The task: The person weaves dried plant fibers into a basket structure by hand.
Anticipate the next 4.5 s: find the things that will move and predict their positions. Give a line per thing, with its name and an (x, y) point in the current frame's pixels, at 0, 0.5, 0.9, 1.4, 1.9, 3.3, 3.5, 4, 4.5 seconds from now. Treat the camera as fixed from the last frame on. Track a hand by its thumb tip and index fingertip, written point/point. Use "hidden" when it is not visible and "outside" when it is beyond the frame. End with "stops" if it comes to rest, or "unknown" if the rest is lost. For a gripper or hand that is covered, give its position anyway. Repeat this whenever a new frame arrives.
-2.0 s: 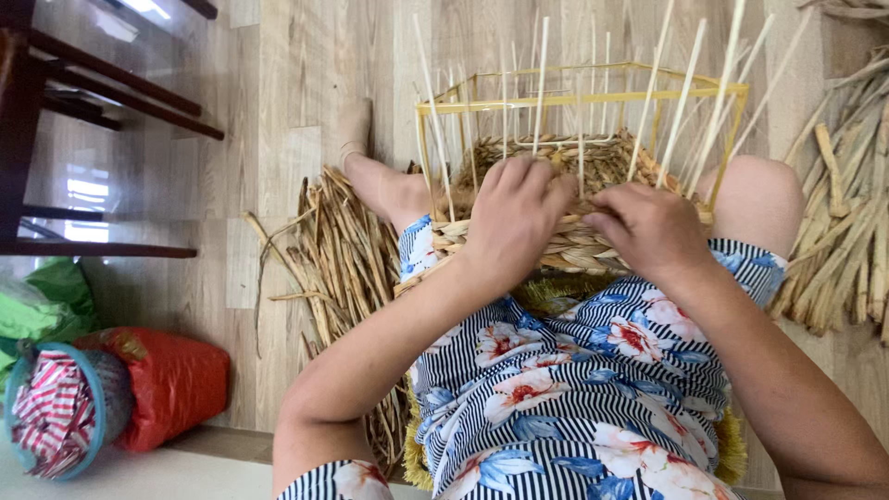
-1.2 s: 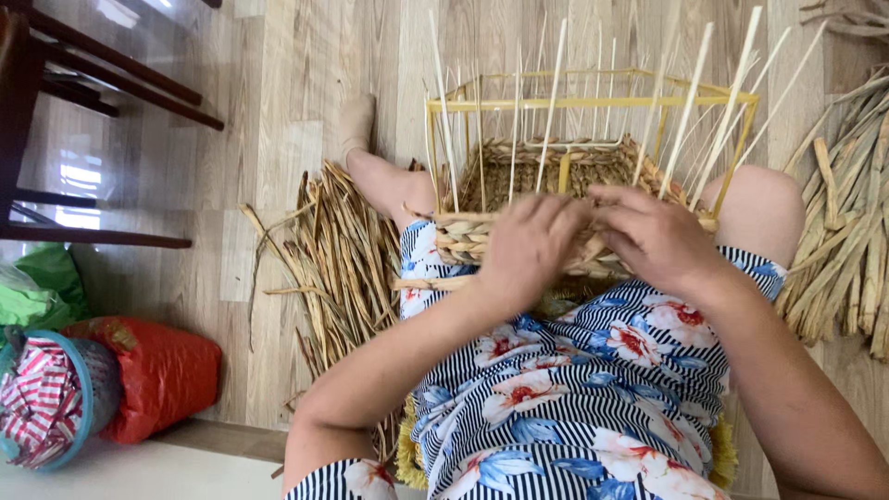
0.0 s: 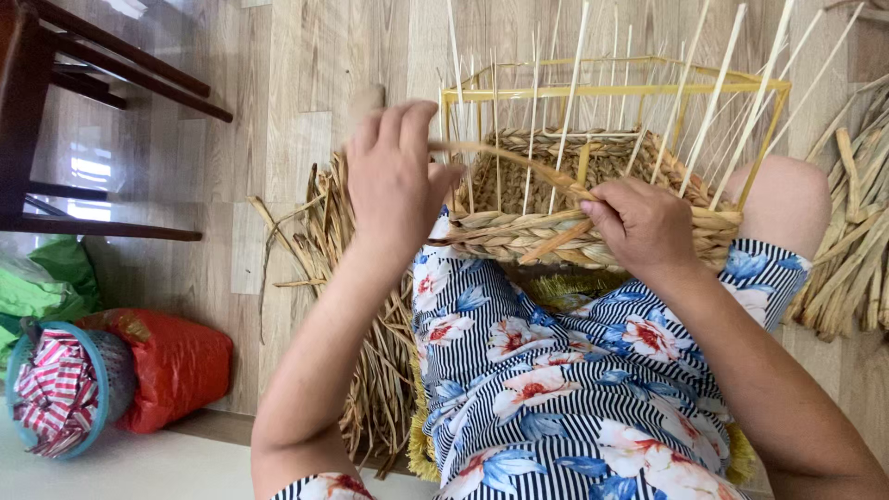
woven basket with yellow wire frame: (600, 174) (608, 171) (605, 168) (606, 175) (611, 173) (618, 177) stops
pale wide dried fiber strand: (507, 157) (508, 150) (506, 158) (564, 225) (531, 230) (487, 233) (487, 233) (487, 233) (474, 241)
short brown dried fiber strand: (556, 243) (563, 251) (568, 259) (583, 251) (583, 251) (580, 258) (582, 261) (590, 249) (557, 222)
left hand: (464, 173)/(438, 136) (570, 175)/(571, 170) (569, 193)/(565, 173) (554, 255)/(555, 248) (511, 208)/(507, 199) (459, 260)/(473, 263) (582, 297)/(564, 264) (582, 285)/(576, 240) (528, 220)/(536, 207)
right hand: (583, 201)/(594, 207) (593, 192)/(602, 207) (585, 213)/(576, 188) (633, 176)/(641, 163) (502, 280)/(496, 267) (611, 210)/(601, 191) (601, 213)/(598, 207) (602, 208)/(597, 203) (563, 225)/(571, 208)

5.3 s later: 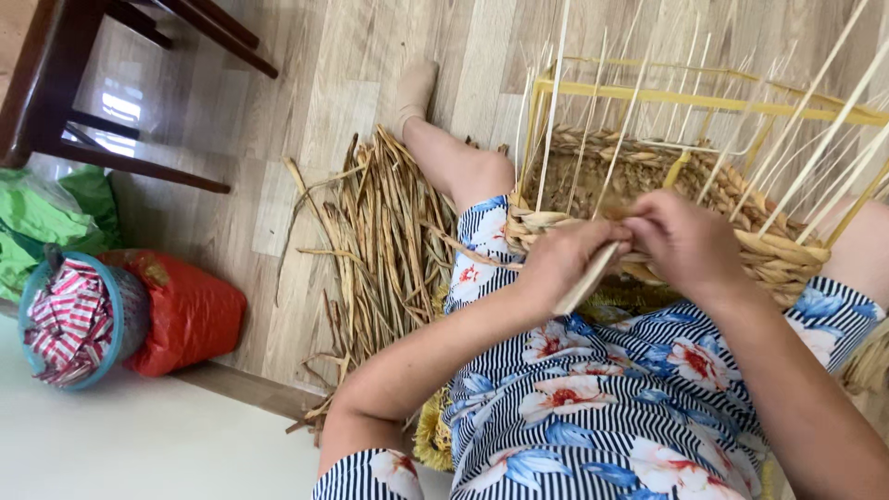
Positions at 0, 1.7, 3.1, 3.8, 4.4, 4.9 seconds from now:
woven basket with yellow wire frame: (681, 187) hidden (708, 187) (713, 181) (721, 182) (722, 181)
pale wide dried fiber strand: (486, 257) hidden (631, 218) (576, 205) (574, 229) (570, 264)
long golden dried fiber strand: hidden (411, 229) (440, 263) (495, 242) (585, 202) (604, 155)
left hand: (621, 238)/(619, 233) (428, 257)/(419, 259) (622, 227)/(625, 217) (617, 251)/(613, 241) (572, 200)/(557, 184) (631, 195)/(642, 180)

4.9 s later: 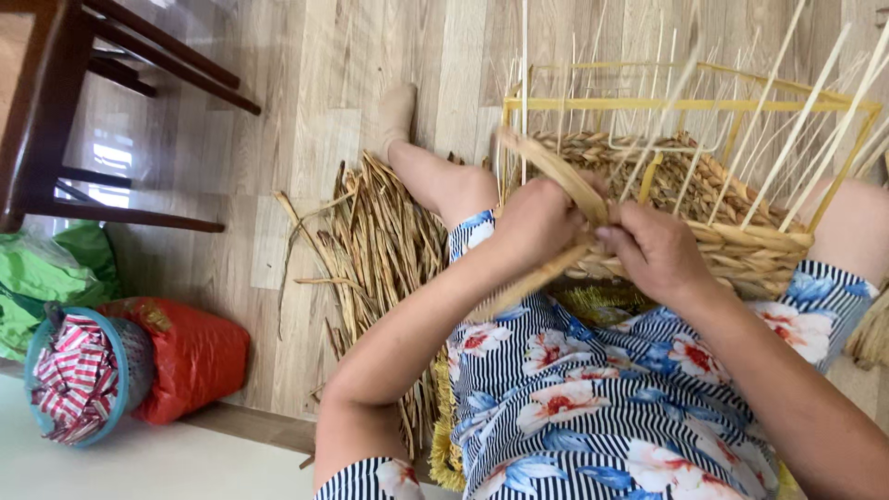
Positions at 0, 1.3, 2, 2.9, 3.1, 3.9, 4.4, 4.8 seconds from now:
woven basket with yellow wire frame: (670, 183) (664, 187) (667, 185) (661, 185) (655, 183) (652, 189) (664, 193) (654, 184)
long golden dried fiber strand: (556, 169) (542, 270) (421, 210) (434, 178) (436, 212) (444, 230) (505, 211) (471, 158)
left hand: (585, 206)/(594, 190) (528, 235)/(532, 221) (539, 212)/(536, 204) (542, 219)/(549, 221) (544, 238)/(554, 232) (527, 236)/(521, 221) (504, 224)/(501, 210) (515, 212)/(513, 195)
right hand: (600, 229)/(605, 223) (570, 228)/(575, 217) (581, 212)/(588, 209) (568, 224)/(570, 217) (546, 221)/(552, 219) (557, 215)/(551, 206) (526, 226)/(539, 219) (531, 225)/(540, 225)

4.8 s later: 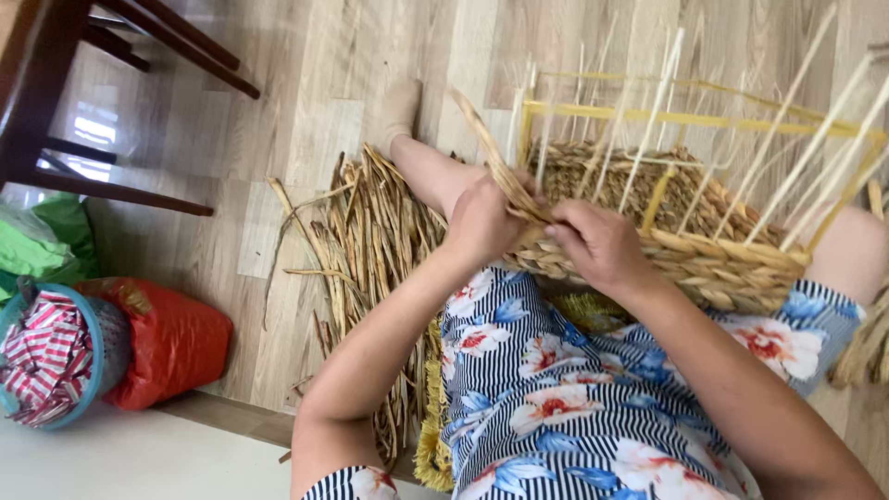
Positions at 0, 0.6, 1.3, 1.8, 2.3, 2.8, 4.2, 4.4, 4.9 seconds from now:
long golden dried fiber strand: (493, 156) (396, 218) (385, 258) (362, 161) (612, 95) (461, 214) (505, 224) (484, 211) (427, 178)
long greenish-tan dried fiber strand: hidden hidden hidden hidden hidden hidden (456, 266) (435, 264) (426, 273)
left hand: (531, 213)/(530, 196) (509, 225)/(507, 207) (510, 220)/(501, 209) (501, 198)/(499, 187) (500, 188)/(501, 183) (408, 185)/(406, 177) (499, 220)/(507, 228) (492, 218)/(500, 212) (494, 265)/(486, 258)
right hand: (547, 227)/(555, 228) (535, 235)/(537, 224) (546, 211)/(551, 207) (518, 211)/(524, 211) (526, 219)/(526, 216) (533, 224)/(531, 208) (523, 212)/(519, 214) (498, 220)/(497, 210) (511, 223)/(512, 215)

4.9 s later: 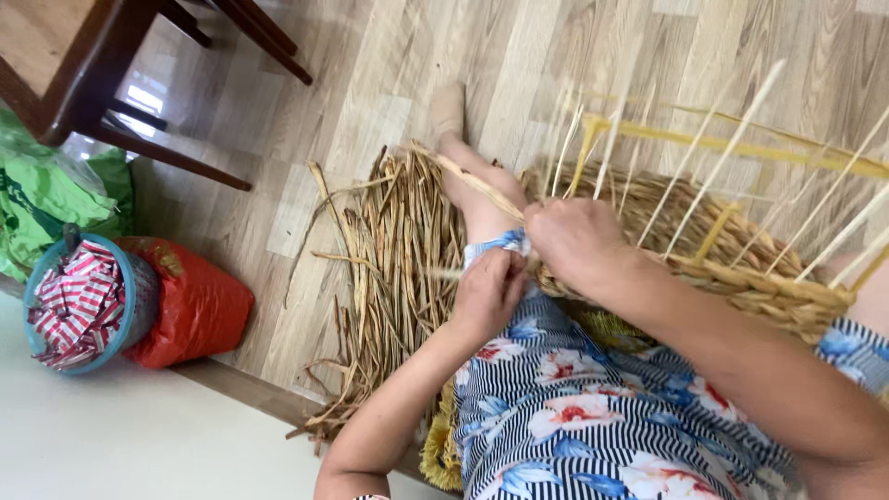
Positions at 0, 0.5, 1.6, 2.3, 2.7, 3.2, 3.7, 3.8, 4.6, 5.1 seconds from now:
woven basket with yellow wire frame: (702, 225) (677, 220) (699, 221) (669, 216) (654, 210) stops
long golden dried fiber strand: (469, 181) (614, 219) (709, 230) (692, 218) (728, 250) (773, 275) (769, 240) (768, 233) (761, 177) (665, 314)
long greenish-tan dried fiber strand: (458, 274) (624, 356) (677, 388) (693, 385) (684, 386) (665, 396) (585, 307) (568, 316) (707, 281) (594, 195)
left hand: (526, 273)/(519, 265) (494, 206)/(495, 197) (520, 151)/(503, 149) (657, 281)/(660, 264) (797, 269)/(795, 263) (754, 276)/(744, 265) (718, 259)/(716, 251) (702, 262)/(708, 252) (760, 261)/(763, 259) (732, 277)/(737, 254)
right hand: (548, 232)/(549, 225) (758, 282)/(771, 281) (843, 291)/(851, 287) (815, 283)/(823, 276) (814, 299)/(817, 286) (783, 276)/(785, 271) (788, 269)/(784, 266) (794, 268)/(795, 267) (775, 285)/(781, 274) (757, 285)/(749, 270)

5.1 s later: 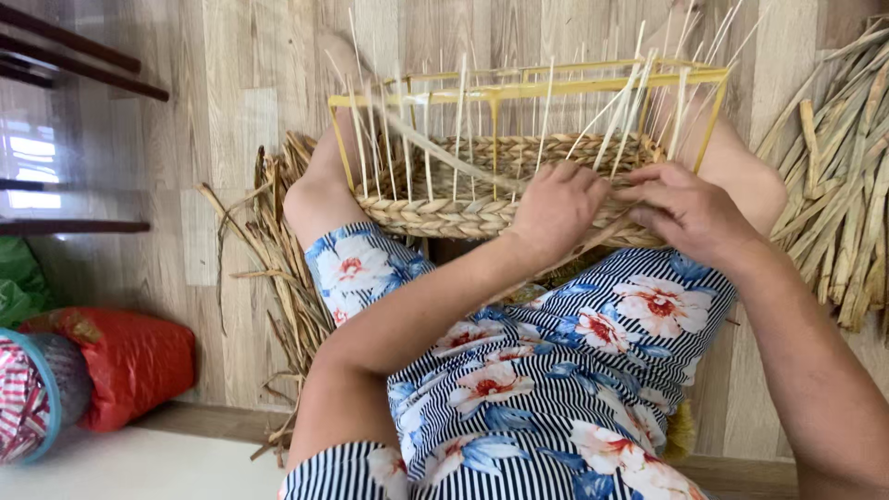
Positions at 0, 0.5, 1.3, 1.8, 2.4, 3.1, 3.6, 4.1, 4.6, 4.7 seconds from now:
woven basket with yellow wire frame: (517, 161) (524, 161) (528, 158) (534, 161) (531, 161) (537, 163) stops
long golden dried fiber strand: (556, 264) (479, 209) (610, 158) (598, 229) (578, 199) (556, 272) (482, 197) (538, 150) (565, 208) (549, 226)
long greenish-tan dried fiber strand: (458, 162) (445, 207) (457, 244) (461, 259) (452, 192) (449, 150) (434, 211) (434, 214) (428, 252) (421, 245)
left hand: (606, 212)/(606, 188) (584, 191)/(582, 181) (616, 218)/(614, 210) (574, 229)/(575, 210) (558, 196)/(550, 184) (572, 204)/(564, 184) (545, 202)/(563, 179) (565, 211)/(562, 189) (556, 215)/(552, 204) (541, 206)/(538, 197)
right hand: (631, 214)/(620, 200) (638, 186)/(637, 178) (624, 203)/(628, 188) (620, 189)/(614, 178) (584, 206)/(597, 188) (594, 207)/(590, 195) (600, 188)/(599, 182) (577, 204)/(585, 201) (572, 210)/(572, 201) (569, 211)/(563, 201)

